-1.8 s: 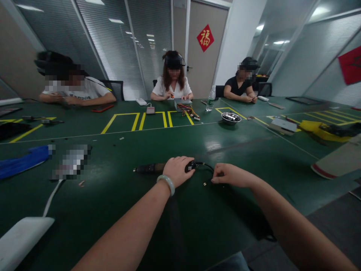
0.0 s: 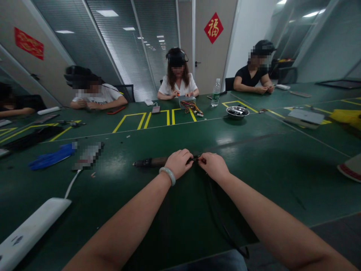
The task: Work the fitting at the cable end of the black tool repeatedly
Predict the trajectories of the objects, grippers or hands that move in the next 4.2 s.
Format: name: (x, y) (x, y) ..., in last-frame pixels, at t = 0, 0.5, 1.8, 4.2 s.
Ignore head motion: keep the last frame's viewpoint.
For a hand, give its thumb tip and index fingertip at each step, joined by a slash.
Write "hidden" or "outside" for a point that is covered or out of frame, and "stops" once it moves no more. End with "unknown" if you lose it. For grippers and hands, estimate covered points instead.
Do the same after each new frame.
black corded electric screwdriver: (164, 161) (158, 160) (155, 160) (246, 151)
left hand: (192, 161)/(192, 159) (191, 161)/(192, 159) (185, 158)/(188, 147) unknown
right hand: (201, 161)/(200, 161) (198, 161)/(198, 162) (201, 154)/(201, 154) (154, 191)/(147, 182)

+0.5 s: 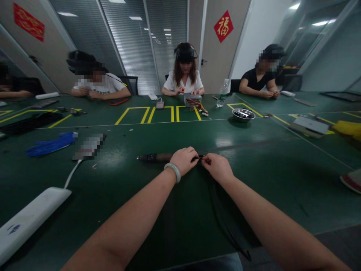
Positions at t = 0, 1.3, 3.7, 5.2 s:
black corded electric screwdriver: (168, 157) (164, 156) (264, 155) (267, 152)
left hand: (197, 160)/(198, 158) (193, 157)/(196, 146) unknown
right hand: (204, 161)/(204, 161) (207, 154)/(207, 154) (162, 188)/(153, 178) (248, 145)/(261, 140)

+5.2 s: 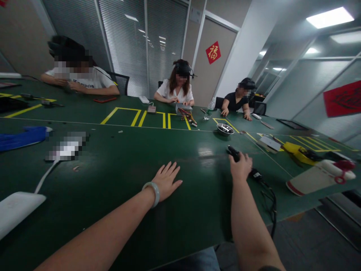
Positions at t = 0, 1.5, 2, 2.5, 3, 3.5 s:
black corded electric screwdriver: (243, 163) (145, 170) (153, 171) stops
left hand: (181, 181)/(181, 168) (172, 168)/(178, 158) (182, 178)/(183, 172) stops
right hand: (229, 156)/(238, 152) (172, 174)/(170, 162) (194, 186)/(196, 186) (191, 173)/(191, 172) (190, 176)/(189, 175) (189, 176)/(187, 176)

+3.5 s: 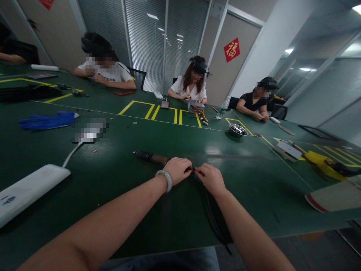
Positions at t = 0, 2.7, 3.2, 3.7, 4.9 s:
black corded electric screwdriver: (163, 161) (261, 176) (261, 176) (261, 176) (257, 172)
left hand: (192, 171)/(191, 169) (188, 171)/(188, 159) unknown
right hand: (197, 172)/(195, 171) (227, 178)/(234, 162) (168, 172)/(161, 168) (171, 171)/(165, 167) (259, 179)/(266, 180)

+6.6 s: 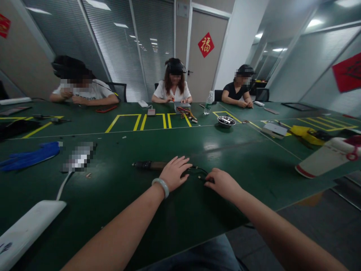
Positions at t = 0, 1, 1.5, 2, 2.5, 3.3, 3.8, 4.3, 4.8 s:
right hand: (206, 185)/(206, 181) (200, 170)/(198, 168) (200, 169)/(198, 169) (199, 170)/(198, 169) (198, 169)/(197, 168) (199, 170)/(198, 169) (197, 169)/(196, 168) (196, 169)/(195, 169) (195, 167)/(194, 167)

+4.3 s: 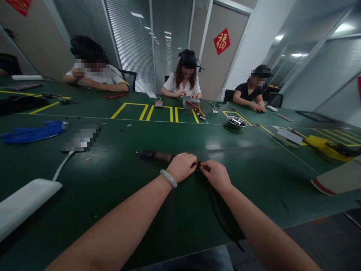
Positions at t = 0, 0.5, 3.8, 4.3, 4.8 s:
black corded electric screwdriver: (167, 157) (167, 157) (268, 158) (197, 145) (164, 155)
left hand: (196, 166)/(196, 165) (196, 166)/(196, 165) (193, 163)/(191, 151) (196, 161)/(203, 149) (192, 157)/(197, 146)
right hand: (203, 167)/(201, 167) (201, 164)/(200, 165) (267, 158)/(271, 155) (208, 152)/(209, 144) (179, 161)/(174, 151)

